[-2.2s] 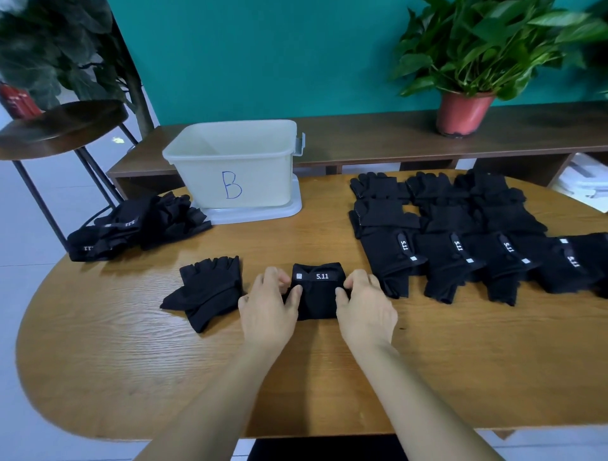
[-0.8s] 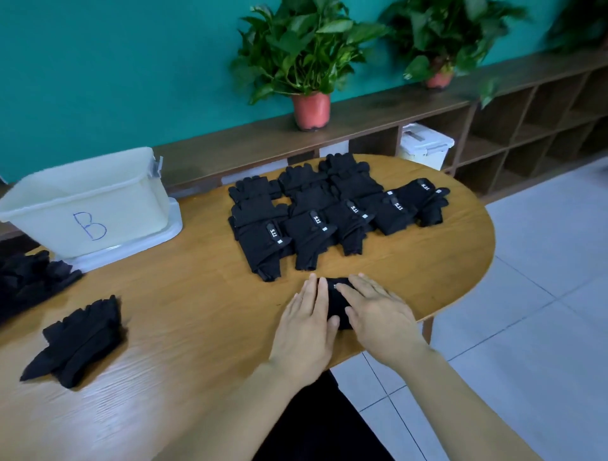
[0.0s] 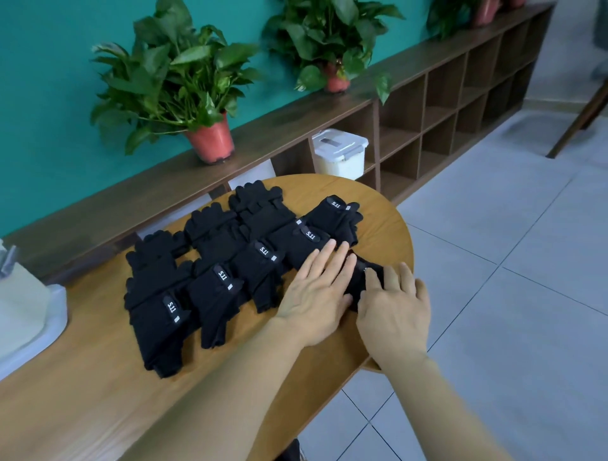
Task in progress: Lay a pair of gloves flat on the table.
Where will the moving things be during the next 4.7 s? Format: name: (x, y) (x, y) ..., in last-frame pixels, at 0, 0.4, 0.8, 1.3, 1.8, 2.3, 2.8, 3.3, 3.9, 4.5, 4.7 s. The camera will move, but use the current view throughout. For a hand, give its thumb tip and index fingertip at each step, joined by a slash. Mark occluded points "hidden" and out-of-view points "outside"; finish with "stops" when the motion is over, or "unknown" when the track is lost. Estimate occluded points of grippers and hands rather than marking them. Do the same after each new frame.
folded pair of black fingerless gloves: (362, 282) (360, 278) (357, 269) (354, 264) (341, 262) stops
left hand: (350, 287)/(350, 249) (349, 289)/(349, 257) (336, 279)/(339, 254) (334, 287)/(337, 252) (175, 359)/(179, 302) outside outside outside outside outside outside
right hand: (369, 292)/(376, 286) (375, 292)/(379, 276) (368, 282)/(376, 269) (359, 281)/(371, 262) (266, 315)/(277, 279) (49, 432)/(61, 385) outside outside outside outside outside

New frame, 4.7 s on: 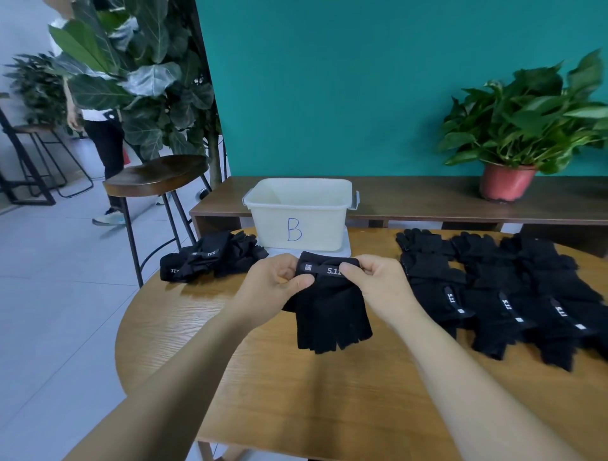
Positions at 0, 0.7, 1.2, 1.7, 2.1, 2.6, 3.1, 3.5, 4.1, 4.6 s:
black fingerless glove: (330, 304) (323, 291) (342, 311) (355, 304) (356, 341) (353, 339) (355, 353) stops
black fingerless glove: hidden hidden hidden hidden hidden hidden hidden hidden (221, 248) (235, 272)
pile of black gloves: (213, 256) (213, 256) (213, 256) (213, 256) (213, 256) (213, 256) (213, 256) (213, 256) (215, 258) (222, 281)
left hand: (310, 277)/(311, 273) (316, 251)/(309, 246) (321, 284)/(329, 279) (336, 309)/(341, 305) (328, 330)/(340, 322) (350, 348)/(333, 310) (281, 311)/(266, 276) (225, 266)/(217, 243) (220, 246)/(210, 244) (235, 273)/(218, 266)
right hand: (341, 263)/(346, 281) (335, 286)/(332, 271) (351, 273)/(343, 274) (371, 310)/(367, 303) (389, 344)/(375, 330) (360, 343)/(373, 315) (319, 302)/(329, 274) (259, 272)/(266, 247) (232, 261)/(233, 243) (251, 286)/(246, 265)

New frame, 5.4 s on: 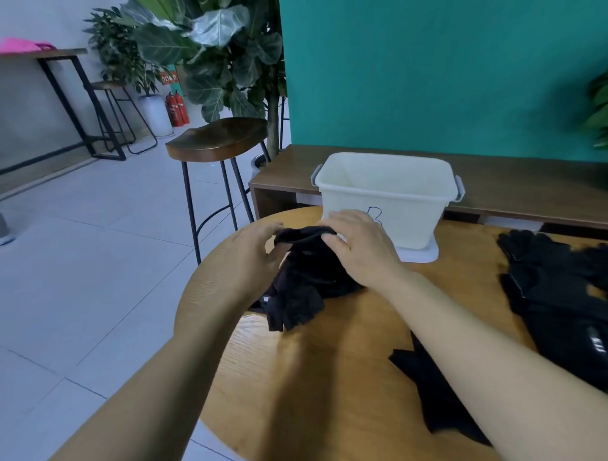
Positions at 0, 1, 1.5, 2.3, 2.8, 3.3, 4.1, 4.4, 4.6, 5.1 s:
black fingerless glove: (298, 271) (461, 316) (486, 331) (464, 283) (471, 329) (455, 357) (453, 370) (455, 376) (450, 372) (464, 381)
left hand: (292, 238)/(296, 229) (409, 308)/(435, 280) (474, 296)/(464, 292) (442, 280)/(446, 267) (442, 340)/(457, 327) (409, 351)/(432, 351) (397, 366)/(424, 358) (466, 363)/(452, 318) (468, 391)/(438, 332) (434, 404)/(409, 332)
right hand: (325, 230)/(316, 224) (488, 249)/(474, 267) (505, 301)/(487, 292) (483, 266)/(476, 263) (496, 324)/(490, 317) (499, 424)/(481, 374) (514, 415)/(485, 383) (456, 360)/(452, 318) (450, 373)/(455, 327) (500, 370)/(499, 331)

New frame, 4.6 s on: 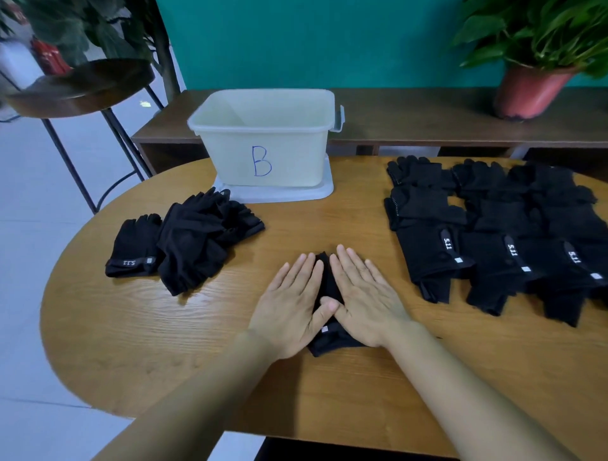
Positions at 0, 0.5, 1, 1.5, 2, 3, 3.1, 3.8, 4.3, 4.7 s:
black fingerless glove: (333, 342) (333, 342) (336, 319) (334, 289) (331, 280) (354, 309) (371, 317) (542, 361) (550, 339) (564, 340)
black fingerless glove: (327, 293) (333, 297) (333, 296) (334, 296) (331, 290) (354, 318) (371, 326) (536, 370) (541, 345) (556, 346)
left hand: (333, 305)/(319, 260) (304, 323)/(289, 264) (313, 343)/(328, 317) (318, 289)/(312, 283) (309, 266)/(296, 261) (359, 331)/(357, 287) (377, 344)/(378, 298) (591, 405)/outside (574, 381)/(596, 354) (607, 381)/outside
right hand: (326, 293)/(335, 253) (356, 280)/(367, 248) (350, 357)/(340, 287) (350, 296)/(355, 292) (354, 272)/(368, 271) (365, 349)/(369, 315) (383, 360)/(390, 325) (583, 432)/outside outside outside

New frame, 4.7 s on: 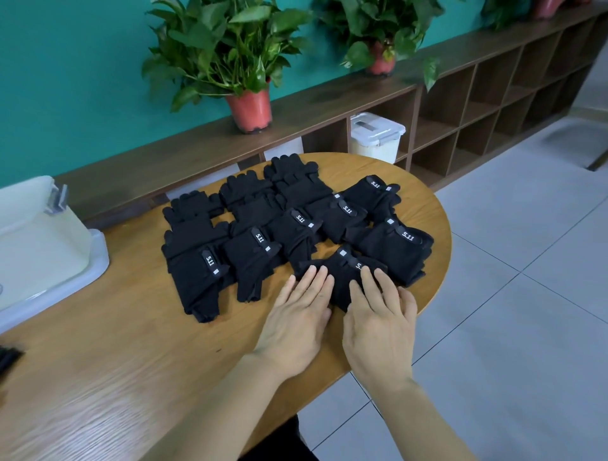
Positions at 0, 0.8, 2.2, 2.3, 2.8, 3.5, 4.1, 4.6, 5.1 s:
black fingerless glove: (344, 276) (362, 267) stops
black fingerless glove: (342, 283) (363, 270) stops
black fingerless glove: outside outside (12, 415) (51, 410) (91, 404) (3, 375) (6, 328) outside (43, 364)
left hand: (328, 301)/(331, 265) (158, 369)/(161, 309) outside outside (21, 394)/(9, 378) outside outside outside outside
right hand: (356, 302)/(359, 284) (248, 317)/(253, 287) (2, 386)/(16, 390) (37, 383)/(52, 385) (29, 375)/(67, 357) outside outside outside (27, 330)/(30, 328)

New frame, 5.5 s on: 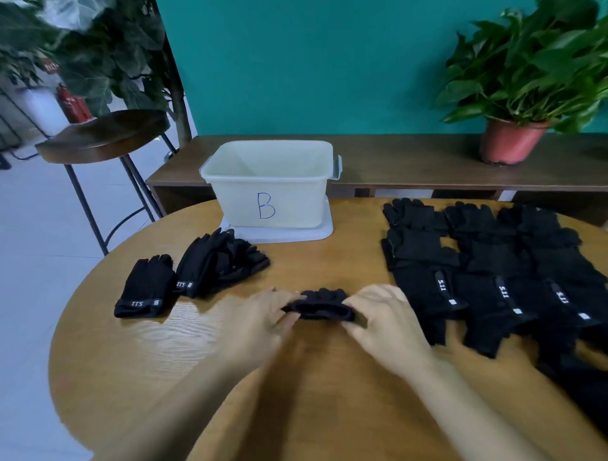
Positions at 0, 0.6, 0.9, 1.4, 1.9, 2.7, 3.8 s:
black fingerless glove: (321, 304) (319, 342) stops
black fingerless glove: (200, 262) (200, 262) (200, 262) (200, 262) (200, 262) (197, 258) (292, 273)
left hand: (296, 314)/(308, 302) (316, 334)/(314, 300) (314, 356)/(300, 303) (270, 328)/(252, 279) (189, 286)/(171, 254) (183, 263)/(188, 243) (280, 245)/(289, 237)
right hand: (344, 325)/(341, 317) (319, 333)/(329, 301) unknown

